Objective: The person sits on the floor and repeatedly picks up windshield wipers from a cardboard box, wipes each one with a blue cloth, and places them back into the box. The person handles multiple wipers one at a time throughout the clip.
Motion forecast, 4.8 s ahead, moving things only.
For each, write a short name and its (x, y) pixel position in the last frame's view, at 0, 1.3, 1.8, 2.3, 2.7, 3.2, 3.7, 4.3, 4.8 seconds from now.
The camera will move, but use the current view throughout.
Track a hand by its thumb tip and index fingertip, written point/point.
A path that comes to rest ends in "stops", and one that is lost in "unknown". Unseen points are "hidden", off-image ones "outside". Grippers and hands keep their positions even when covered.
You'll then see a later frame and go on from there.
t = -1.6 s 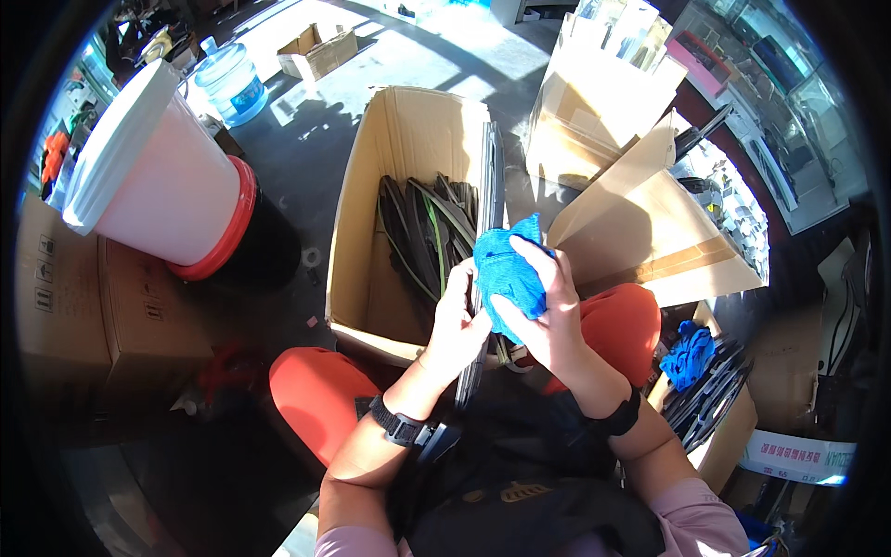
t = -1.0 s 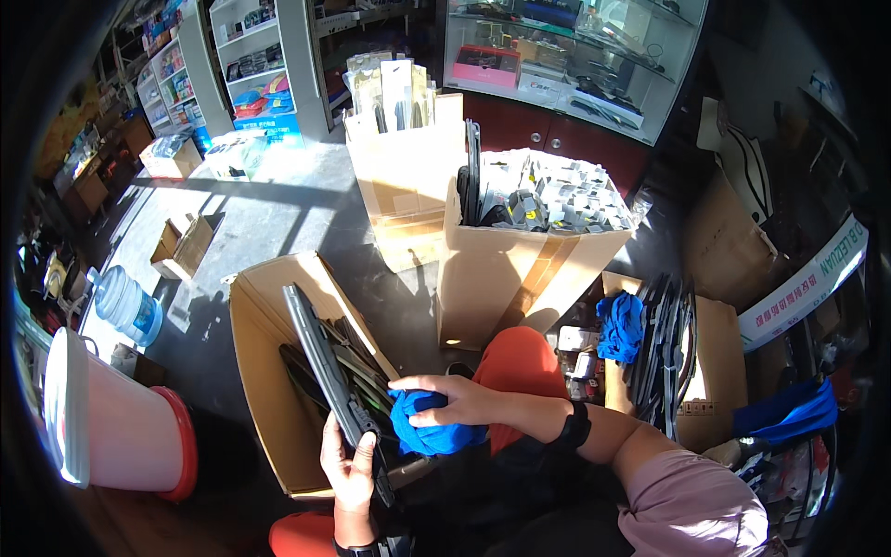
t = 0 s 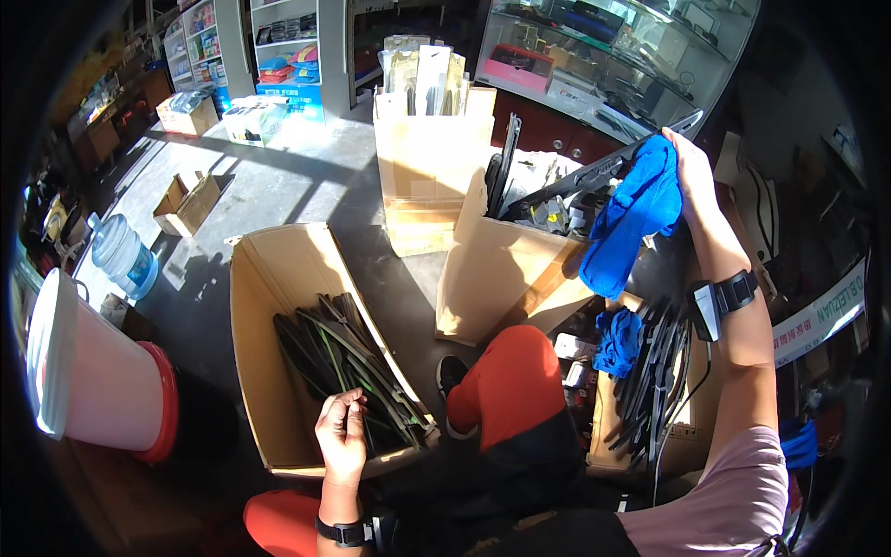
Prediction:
blue cloth: (633, 212) (412, 323) (410, 319) (406, 326) (403, 326) (400, 323) (404, 327) stops
short green-edged wiper blade: hidden (312, 380) (315, 397) (301, 402) (297, 396) (309, 387) hidden hidden hidden
slim black wiper blade: hidden hidden hidden hidden hidden hidden (326, 400) (308, 394) (312, 370)
long green-edged wiper blade: hidden (341, 371) (341, 371) (341, 371) (341, 371) (341, 371) (320, 404) (350, 384) (350, 384)
left hand: (357, 405)/(363, 395) (338, 394)/(328, 406) (315, 387)/(322, 386) (300, 389)/(303, 384) (299, 398)/(288, 373) (361, 411)/(356, 410) (330, 399)/(334, 402) (303, 397)/(316, 393) (308, 391)/(320, 386)
right hand: (669, 131)/(658, 129) (416, 270)/(401, 288) (416, 268)/(402, 287) (409, 275)/(394, 293) (406, 278)/(393, 293) (406, 280)/(394, 294) (406, 282)/(392, 296) (406, 284)/(393, 297) (398, 288)/(388, 300)

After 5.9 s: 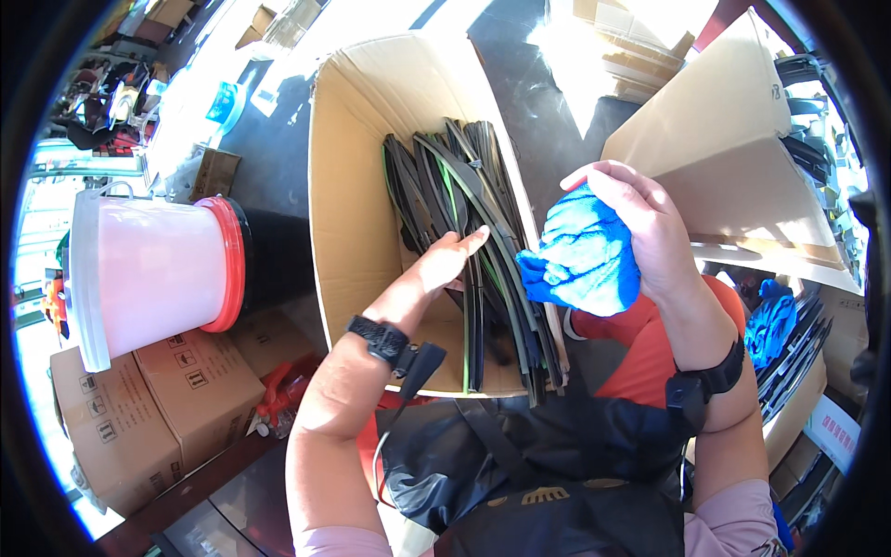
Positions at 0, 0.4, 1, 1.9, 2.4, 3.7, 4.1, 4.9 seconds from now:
blue cloth: (585, 256) (602, 247) (600, 252) (594, 254) (591, 253) (591, 256) (591, 254) (590, 247)
long green-edged wiper blade: (469, 265) (471, 249) (418, 275) (373, 279) (373, 271) stops
black wiper blade with olive edge: hidden hidden (429, 272) (422, 248) stops
long green-edged wiper blade: hidden hidden hidden (485, 273) (492, 268) (392, 274) (386, 262) (386, 262)
left hand: (486, 228)/(470, 243) (488, 234)/(473, 229) (429, 286)/(429, 267) (411, 287)/(389, 253) (505, 268)/(501, 271) (389, 317)/(369, 273) (461, 289)/(461, 284) (462, 240)/(456, 247)
right hand: (600, 174)/(579, 182) (628, 163)/(602, 162) (622, 167)/(596, 169) (617, 173)/(591, 167) (612, 170)/(587, 165) (607, 175)/(585, 173) (607, 176)/(586, 179) (606, 178)/(581, 185)

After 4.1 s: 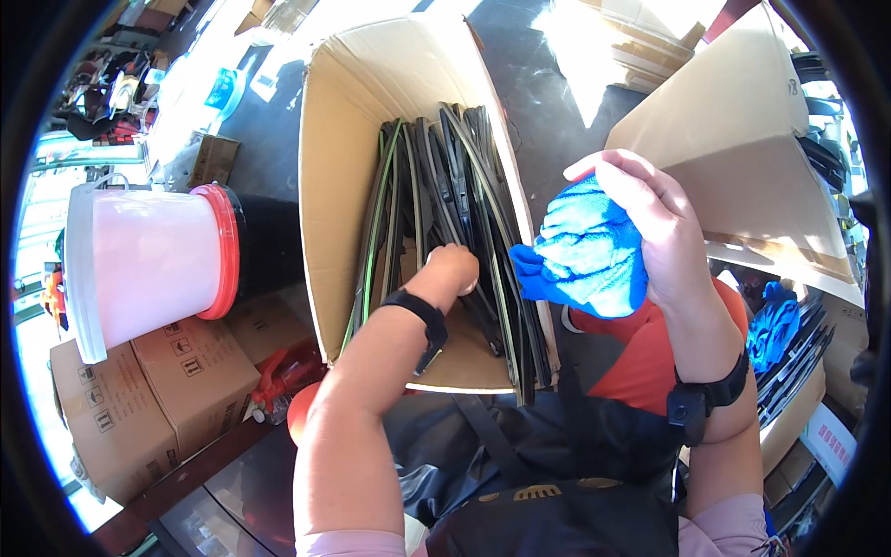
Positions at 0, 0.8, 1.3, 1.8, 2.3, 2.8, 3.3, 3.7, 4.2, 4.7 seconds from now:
blue cloth: (588, 251) (586, 244) (579, 255) (586, 248) (598, 225) (592, 236) (597, 243) (601, 243) (600, 248) (607, 252)
curved dark gray wiper blade: (448, 226) (448, 220) (343, 226) (363, 220) (363, 220) (363, 220) hidden hidden hidden hidden
black hybrid wiper blade: hidden hidden hidden (441, 201) (447, 215) (427, 217) (420, 215) (443, 222) (448, 204) (398, 234)
left hand: (458, 277)/(460, 271) (461, 227)/(456, 234) (364, 228)/(354, 230) (468, 231)/(464, 238) (448, 222)/(448, 235) (445, 228)/(435, 228) (434, 233)/(430, 233) (448, 263)/(452, 258) (448, 325)/(460, 297) (407, 288)/(405, 283)
right hand: (607, 168)/(585, 170) (606, 170)/(579, 177) (595, 172)/(572, 169) (607, 166)/(582, 169) (632, 164)/(604, 162) (625, 163)/(597, 172) (613, 160)/(592, 167) (623, 160)/(599, 159) (623, 160)/(595, 165) (636, 165)/(607, 164)

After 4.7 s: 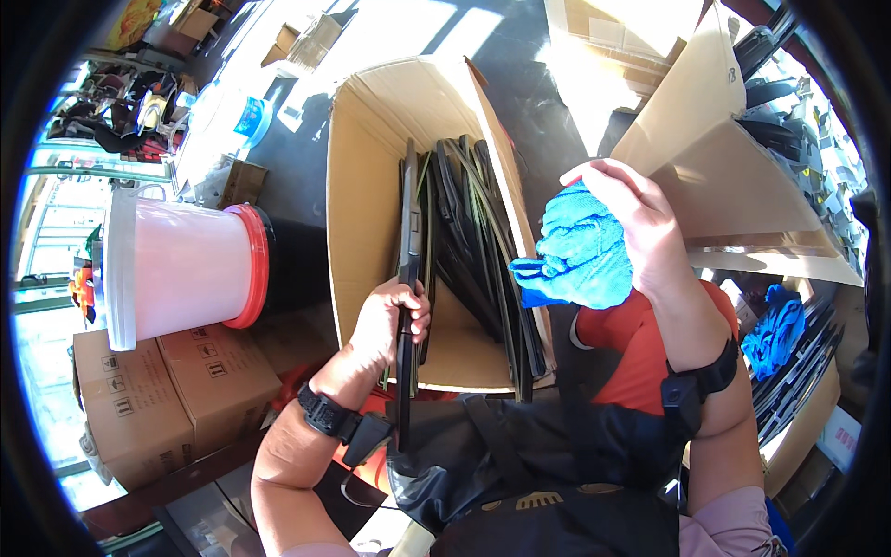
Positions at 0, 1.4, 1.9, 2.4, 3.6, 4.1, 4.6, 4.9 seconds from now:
blue cloth: (579, 251) (583, 244) (568, 244) (569, 244) (563, 249) (559, 247) (569, 248) (566, 245)
pair of long black wiper blades: hidden (485, 256) (485, 256) (493, 263) (360, 288) (367, 283) (379, 269) (379, 269)
left hand: (417, 297)/(415, 293) (400, 277)/(388, 273) (393, 285)/(378, 275) (523, 266)/(498, 266) (368, 294)/(399, 272) (374, 281)/(382, 270) (448, 289)/(450, 274) (485, 269)/(483, 269)
right hand: (597, 174)/(574, 176) (607, 161)/(575, 170) (587, 162)/(564, 169) (587, 163)/(564, 170) (578, 174)/(557, 175) (571, 171)/(554, 173) (583, 172)/(563, 172) (585, 173)/(564, 180)

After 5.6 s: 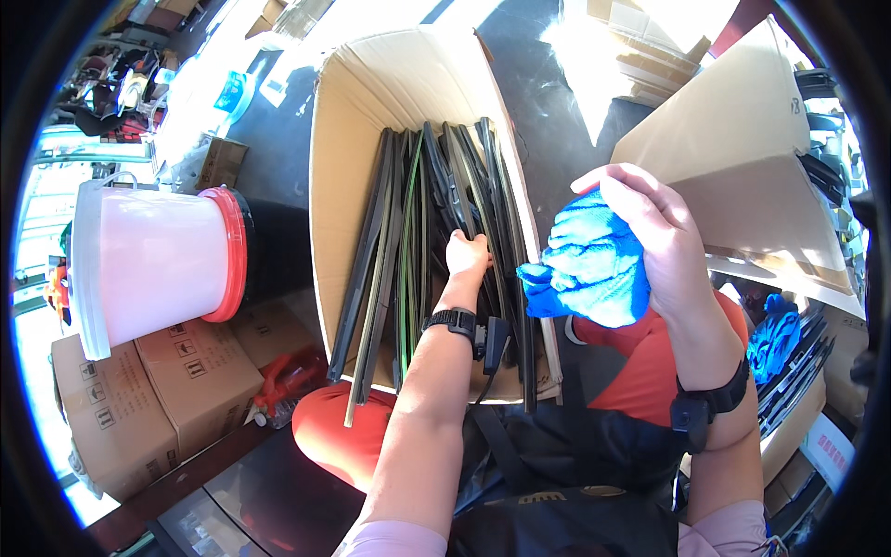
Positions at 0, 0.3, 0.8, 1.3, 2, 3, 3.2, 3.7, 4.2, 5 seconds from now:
black hybrid wiper blade: (459, 216) (447, 195) (413, 168) (397, 164) (370, 231) hidden hidden hidden hidden hidden
slim black wiper blade: hidden hidden hidden hidden hidden (458, 253) (435, 254) (359, 282) (369, 223) hidden
left hand: (479, 238)/(470, 239) (473, 229)/(454, 229) (460, 234)/(446, 236) (465, 257)/(447, 256) (367, 273)/(369, 262) (455, 258)/(466, 259) (425, 286)/(445, 280) (372, 275)/(374, 287) (389, 244)/(384, 240) (512, 231)/(514, 232)
right hand: (610, 183)/(588, 186) (610, 188)/(587, 187) (611, 182)/(586, 186) (618, 179)/(591, 184) (625, 178)/(597, 167) (617, 174)/(591, 177) (618, 178)/(592, 181) (607, 183)/(585, 186) (625, 184)/(596, 184) (647, 189)/(615, 184)

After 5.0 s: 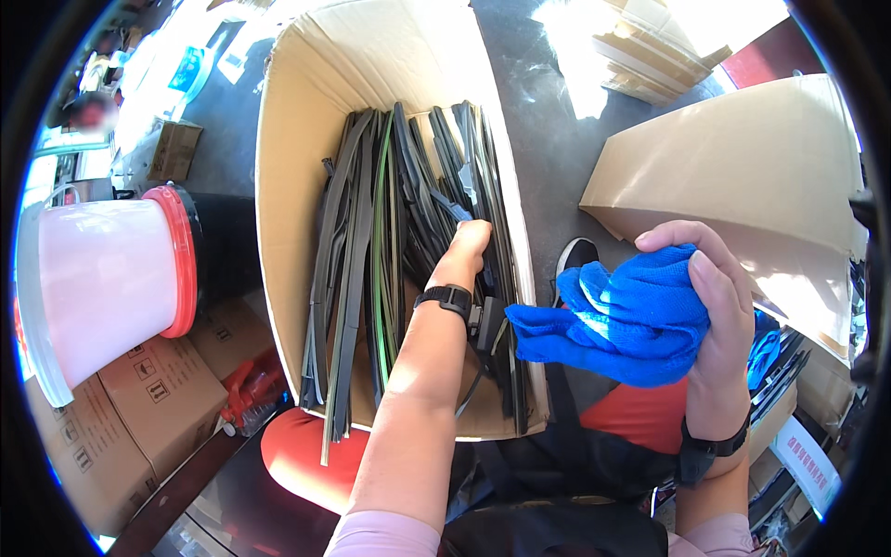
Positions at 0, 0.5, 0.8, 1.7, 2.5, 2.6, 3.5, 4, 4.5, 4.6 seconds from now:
blue cloth: (626, 317) (621, 324) (622, 325) (625, 339) (564, 384) (533, 379) (606, 342) (599, 336) (597, 349) (584, 351)
black wiper blade with gray cover: (471, 195) (471, 195) (471, 195) (435, 227) (466, 276) (506, 275) (606, 317) (590, 305) (588, 279) (576, 271)
left hand: (491, 225)/(493, 225) (493, 215)/(505, 220) (486, 217)/(496, 221) (443, 294)/(453, 287) (450, 374)/(458, 346) (459, 389)/(458, 331) (508, 419)/(558, 381) (490, 426)/(540, 393) (457, 417)/(503, 385) (451, 411)/(496, 380)
right hand: (694, 253)/(655, 236) (688, 261)/(647, 243) (684, 259)/(644, 242) (675, 252)/(647, 248) (609, 381)/(570, 242) (532, 382)/(558, 241) (622, 276)/(622, 228) (598, 289)/(616, 224) (598, 304)/(576, 273) (569, 323)/(558, 283)

